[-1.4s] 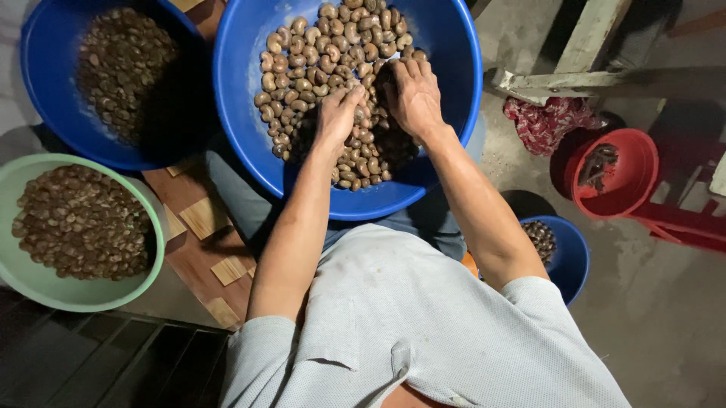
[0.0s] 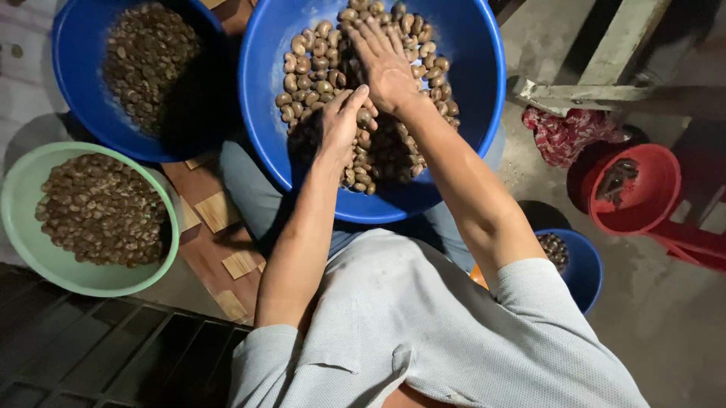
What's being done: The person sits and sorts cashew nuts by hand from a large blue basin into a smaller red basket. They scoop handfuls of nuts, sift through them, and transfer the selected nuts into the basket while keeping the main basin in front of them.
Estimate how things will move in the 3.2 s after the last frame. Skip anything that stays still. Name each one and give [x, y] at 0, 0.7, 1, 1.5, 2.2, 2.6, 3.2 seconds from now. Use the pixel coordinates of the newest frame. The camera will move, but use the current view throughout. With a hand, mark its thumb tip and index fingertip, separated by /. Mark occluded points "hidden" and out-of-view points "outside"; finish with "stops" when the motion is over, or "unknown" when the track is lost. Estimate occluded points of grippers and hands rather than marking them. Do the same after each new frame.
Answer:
handful of cashew nuts: [364, 117] [365, 115] [367, 114] [365, 112] [384, 133] [464, 177] [554, 290]
left hand: [367, 89]/[369, 108] [367, 87]/[371, 99] [370, 85]/[371, 106] [368, 86]/[370, 101] [375, 97]/[376, 105] [385, 139]/[391, 142] [255, 153]/[244, 148]
right hand: [371, 62]/[354, 27] [401, 39]/[401, 13] [395, 45]/[400, 17] [387, 56]/[397, 21] [398, 109]/[378, 109] [471, 146]/[452, 162] [541, 271]/[566, 276]

